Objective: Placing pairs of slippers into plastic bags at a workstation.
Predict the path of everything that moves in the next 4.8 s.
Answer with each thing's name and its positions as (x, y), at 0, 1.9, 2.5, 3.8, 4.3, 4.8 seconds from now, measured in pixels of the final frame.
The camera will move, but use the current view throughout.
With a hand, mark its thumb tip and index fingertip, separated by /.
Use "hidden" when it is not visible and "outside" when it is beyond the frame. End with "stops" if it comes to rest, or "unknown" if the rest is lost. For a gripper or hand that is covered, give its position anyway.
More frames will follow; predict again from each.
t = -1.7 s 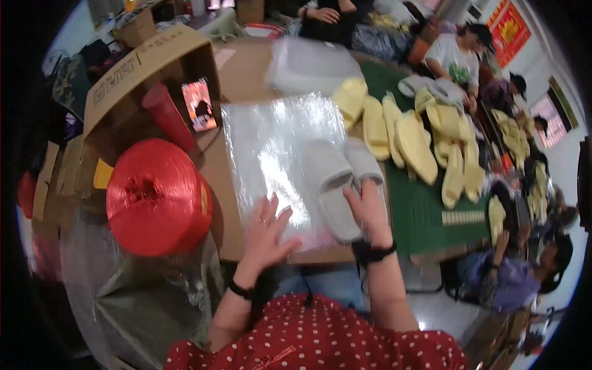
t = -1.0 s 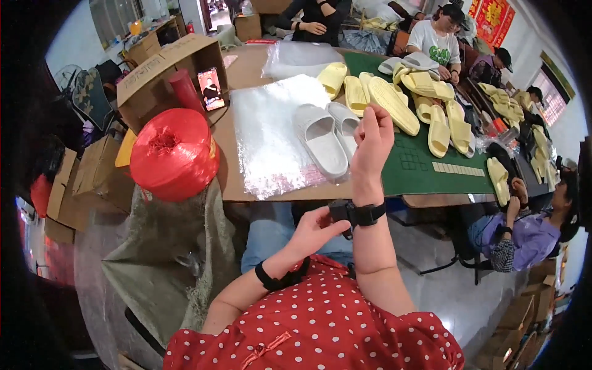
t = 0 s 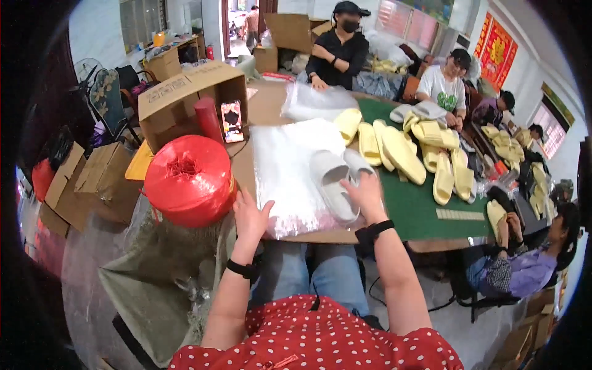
pair of light gray slippers: (342, 183) (359, 201) (394, 236) (331, 239) (321, 199) (310, 197)
clear plastic bag: (296, 176) (296, 198) (310, 198) (308, 194) (313, 201) (307, 209)
stack of clear plastic bags: (296, 178) (296, 200) (311, 201) (311, 196) stops
left hand: (273, 202)/(248, 187) (297, 248)/(294, 225) (303, 229)/(301, 213) (314, 227)/(319, 226) (324, 245)/(333, 246) (258, 215)/(254, 208)
right hand: (342, 184)/(362, 176) (363, 206)/(370, 210) (399, 243)/(402, 233) (336, 235)/(341, 230) (325, 213)/(325, 204) (311, 241)/(316, 227)

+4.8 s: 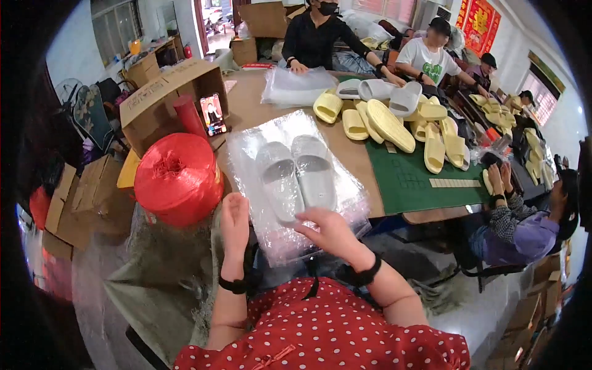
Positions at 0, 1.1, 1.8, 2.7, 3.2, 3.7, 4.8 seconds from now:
pair of light gray slippers: (296, 178) (298, 180) (248, 160) (188, 282) stops
pair of yellow slippers: (387, 125) (387, 125) (387, 125) (387, 125) (387, 125) (388, 127) (412, 98)
clear plastic bag: (294, 190) (299, 190) (251, 171) (189, 285) stops
stack of clear plastic bags: (294, 181) (294, 181) (309, 193) (300, 181) stops
left hand: (247, 202)/(243, 195) (278, 206)/(273, 195) (234, 224)/(230, 210) (143, 286)/(125, 288) (274, 233)/(261, 199) (297, 235)/(289, 210) (297, 231)/(287, 206)
right hand: (302, 221)/(305, 207) (333, 201)/(330, 204) (314, 229)/(316, 212) (330, 208)/(331, 200) (377, 161)/(385, 150) (389, 139)/(392, 123) (420, 114)/(419, 100)

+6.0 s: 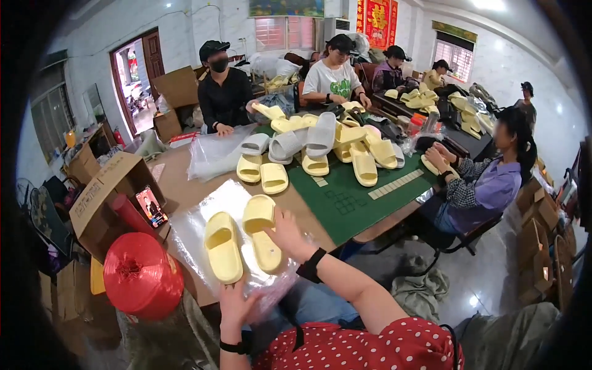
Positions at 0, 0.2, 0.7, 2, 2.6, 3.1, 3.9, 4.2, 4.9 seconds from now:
pair of yellow slippers: (244, 240) (244, 240) (243, 241) (250, 233) (250, 226) (255, 226) (274, 245) (265, 244) (265, 242)
left hand: (261, 293)/(242, 274) (262, 291)/(242, 273) (260, 293)/(244, 275) (262, 290)/(245, 271) (264, 293)/(247, 273) (264, 290)/(248, 270) (261, 288)/(247, 271) (263, 289)/(245, 269) (147, 182)/(141, 177)
right hand: (268, 226)/(274, 208) (255, 237)/(266, 218) (232, 250)/(250, 231) (248, 238)/(257, 227) (247, 222)/(252, 218) (255, 220)/(262, 216) (282, 240)/(290, 236) (276, 239)/(284, 236) (270, 247)/(277, 241)

